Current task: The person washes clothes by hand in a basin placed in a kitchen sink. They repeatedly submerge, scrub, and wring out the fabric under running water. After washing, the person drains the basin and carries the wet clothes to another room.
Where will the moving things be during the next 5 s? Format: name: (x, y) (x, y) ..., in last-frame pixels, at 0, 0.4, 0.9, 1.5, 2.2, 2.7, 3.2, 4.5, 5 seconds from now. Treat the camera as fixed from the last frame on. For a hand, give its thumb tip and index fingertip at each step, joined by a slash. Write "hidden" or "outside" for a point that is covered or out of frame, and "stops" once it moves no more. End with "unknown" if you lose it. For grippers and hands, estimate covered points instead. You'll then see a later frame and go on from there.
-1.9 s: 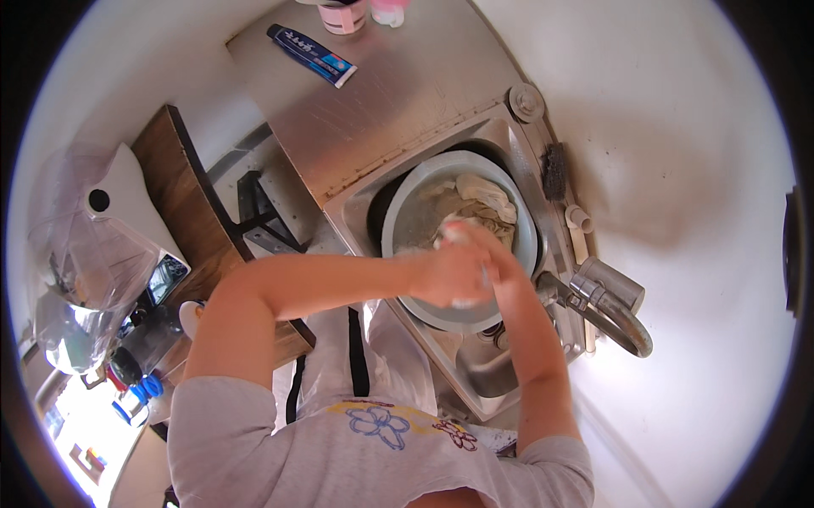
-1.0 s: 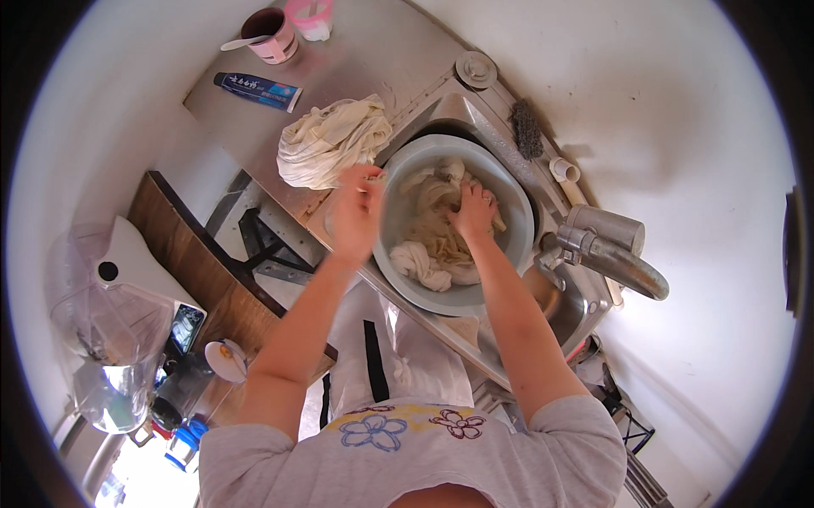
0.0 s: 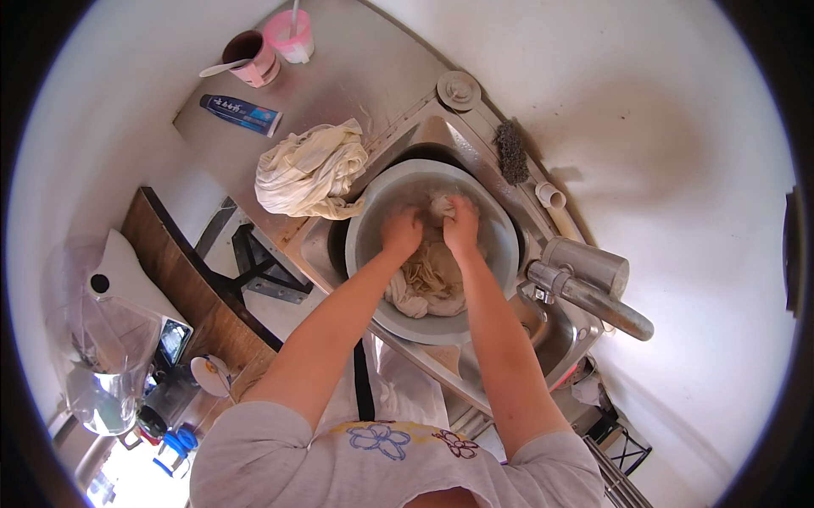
small cream garment: (436, 210) (431, 237) (422, 239) (421, 214) (416, 217) (406, 243) (426, 236) (429, 234) (395, 225)
left hand: (422, 219)/(415, 207) (425, 215)/(438, 209) (414, 206)/(439, 209) (416, 234)/(400, 212) (419, 209)/(406, 191) (415, 212)/(436, 218) (413, 214)/(415, 217) (429, 214)/(438, 214) (424, 234)/(400, 223)
right hand: (444, 217)/(444, 205) (444, 260)/(441, 236) (408, 238)/(421, 223) (434, 226)/(444, 205) (439, 226)/(431, 212) (400, 255)/(417, 232) (442, 204)/(438, 201) (426, 199)/(440, 204) (425, 238)/(429, 215)

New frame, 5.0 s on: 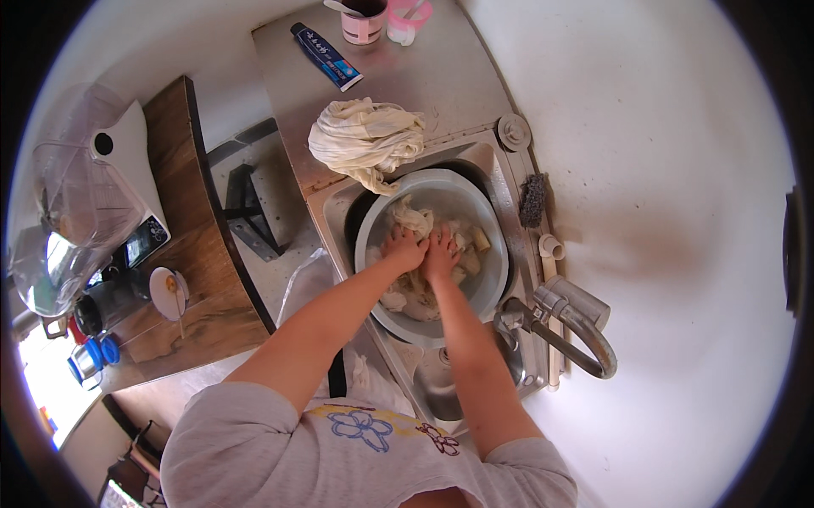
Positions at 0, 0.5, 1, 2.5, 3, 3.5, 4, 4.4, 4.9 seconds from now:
small cream garment: (415, 222) (416, 235) (445, 253) (440, 259) (461, 262) (468, 251) (443, 232) (410, 132) (378, 111)
left hand: (431, 243)/(411, 224) (433, 207)/(414, 207) (445, 224)/(451, 229) (446, 230)/(454, 244) (455, 237)/(489, 251) (482, 266)/(483, 264) (442, 260)/(428, 248) (397, 166)/(389, 118) (385, 140)/(390, 93)
right hand: (426, 248)/(439, 229) (421, 251)/(419, 251) (471, 206)/(472, 219) (466, 224)/(456, 210) (512, 251)/(485, 214) (462, 213)/(471, 214) (441, 211)/(453, 207) (433, 140)/(437, 124) (415, 194)/(423, 180)

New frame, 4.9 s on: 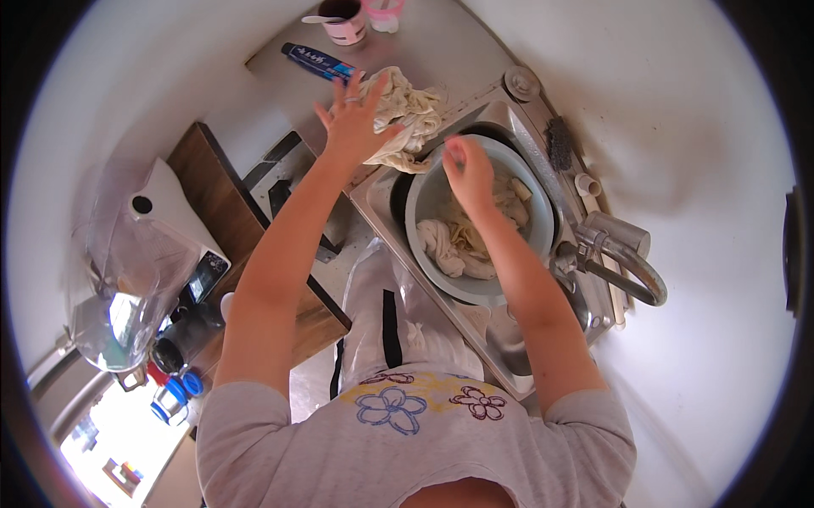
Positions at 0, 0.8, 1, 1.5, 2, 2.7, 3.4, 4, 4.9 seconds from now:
white garment: (441, 246) (476, 260) (499, 259) (486, 207) (489, 201) (478, 197) (486, 220) (497, 194) (486, 193)
left hand: (401, 124)/(391, 80) (469, 207)/(468, 219) (482, 214)/(487, 224) (489, 170)/(518, 186) (484, 178)/(479, 186) (468, 217)/(468, 176) (478, 190)/(463, 185) (494, 184)/(495, 187) (467, 232)/(472, 192)
right hand: (445, 166)/(449, 151) (489, 264)/(493, 244) (515, 273)/(516, 249) (462, 218)/(502, 188) (516, 168)/(501, 167) (478, 226)/(498, 197) (509, 249)/(506, 239) (494, 195)/(510, 185) (477, 228)/(500, 203)

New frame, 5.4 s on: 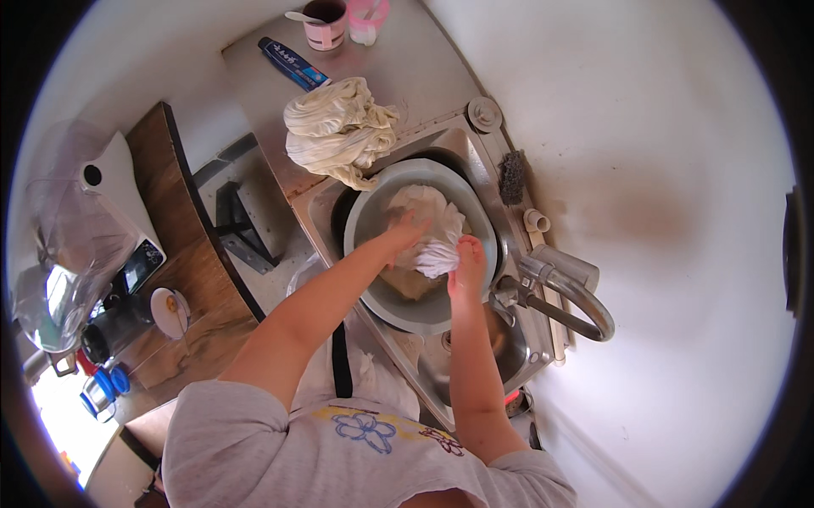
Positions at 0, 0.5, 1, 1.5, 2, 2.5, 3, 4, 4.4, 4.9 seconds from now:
white garment: (434, 231) (436, 228) (434, 219) (427, 232) (424, 220) (425, 246) (436, 227) (421, 224) (428, 230) (434, 245)
left hand: (438, 225)/(412, 212) (431, 212)/(449, 214) (443, 206)/(440, 203) (405, 237)/(407, 200) (421, 229)/(419, 202) (433, 207)/(408, 205) (434, 199)/(447, 208) (406, 251)/(411, 214) (417, 244)/(413, 210) (431, 205)/(426, 227)
right hand: (460, 245)/(460, 242) (418, 249)/(454, 213) (453, 204)/(450, 207) (436, 239)/(459, 233) (420, 250)/(442, 234) (426, 275)/(435, 262) (408, 236)/(441, 218) (413, 255)/(444, 235) (422, 253)/(438, 236) (440, 265)/(452, 252)

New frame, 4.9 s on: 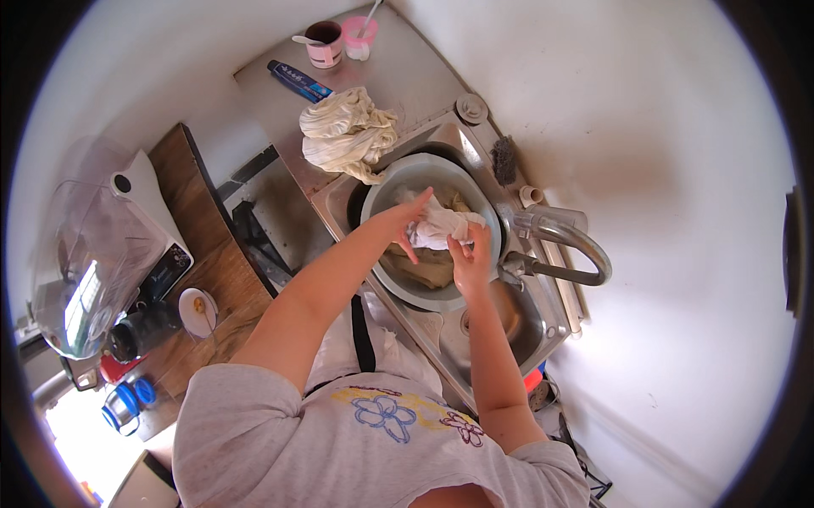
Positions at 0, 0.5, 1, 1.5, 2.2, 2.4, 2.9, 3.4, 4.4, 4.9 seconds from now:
white garment: (441, 226) (447, 217) (439, 216) (441, 211) (435, 251) (435, 254) (434, 208) (348, 116) (343, 130) (343, 130)
khaki garment: (426, 263) (426, 263) (426, 263) (426, 263) (426, 263) (426, 263) (426, 263) (426, 263) (423, 234) (433, 230)
left hand: (434, 192)/(433, 215) (429, 200)/(439, 206) (421, 200)/(435, 211) (435, 187)/(424, 183) (451, 248)/(456, 232) (453, 258)/(459, 239) (431, 186)/(420, 174) (324, 130)/(298, 98) (411, 230)/(392, 202) (434, 219)/(423, 212)
right hand: (448, 241)/(458, 228) (487, 207)/(485, 196) (481, 192)/(451, 184) (468, 194)/(462, 193) (441, 216)/(422, 217) (441, 222)/(421, 223) (461, 195)/(439, 188) (407, 115)/(412, 109) (431, 262)/(432, 246) (430, 268)/(448, 244)

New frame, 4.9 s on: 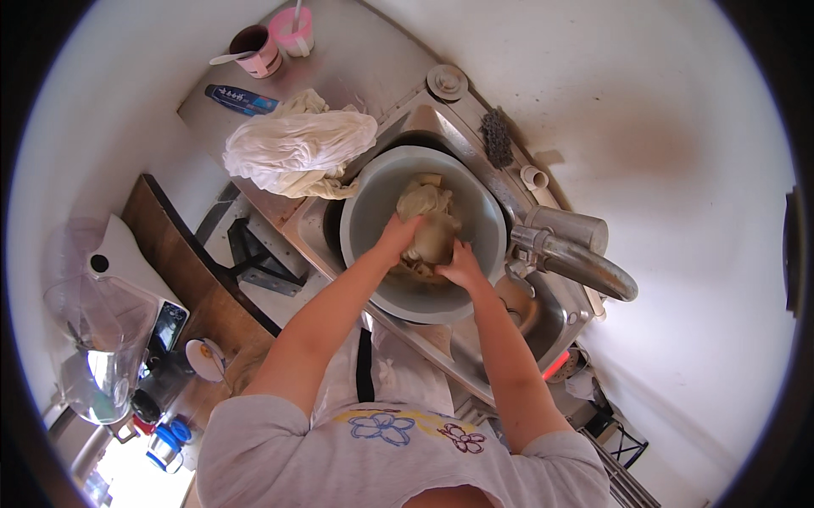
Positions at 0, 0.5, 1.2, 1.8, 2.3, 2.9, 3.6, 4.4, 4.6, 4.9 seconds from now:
khaki garment: (427, 227) (421, 242) (423, 232) (420, 216) (429, 223) (399, 289) (408, 221) (422, 213) (427, 212) (433, 210)
left hand: (426, 217)/(414, 207) (394, 205)/(413, 203) (410, 243)/(424, 219) (418, 206)/(413, 202) (430, 213)/(409, 199) (416, 192)/(437, 189) (431, 203)/(421, 198) (415, 240)/(424, 203) (418, 234)/(426, 201) (428, 210)/(424, 190)
right hand: (433, 267)/(449, 236) (446, 258)/(461, 240) (429, 250)/(439, 219) (441, 224)/(441, 207) (455, 235)/(454, 215) (420, 258)/(451, 226) (451, 193)/(441, 190) (435, 249)/(445, 222) (430, 242)/(447, 216) (450, 230)/(454, 219)

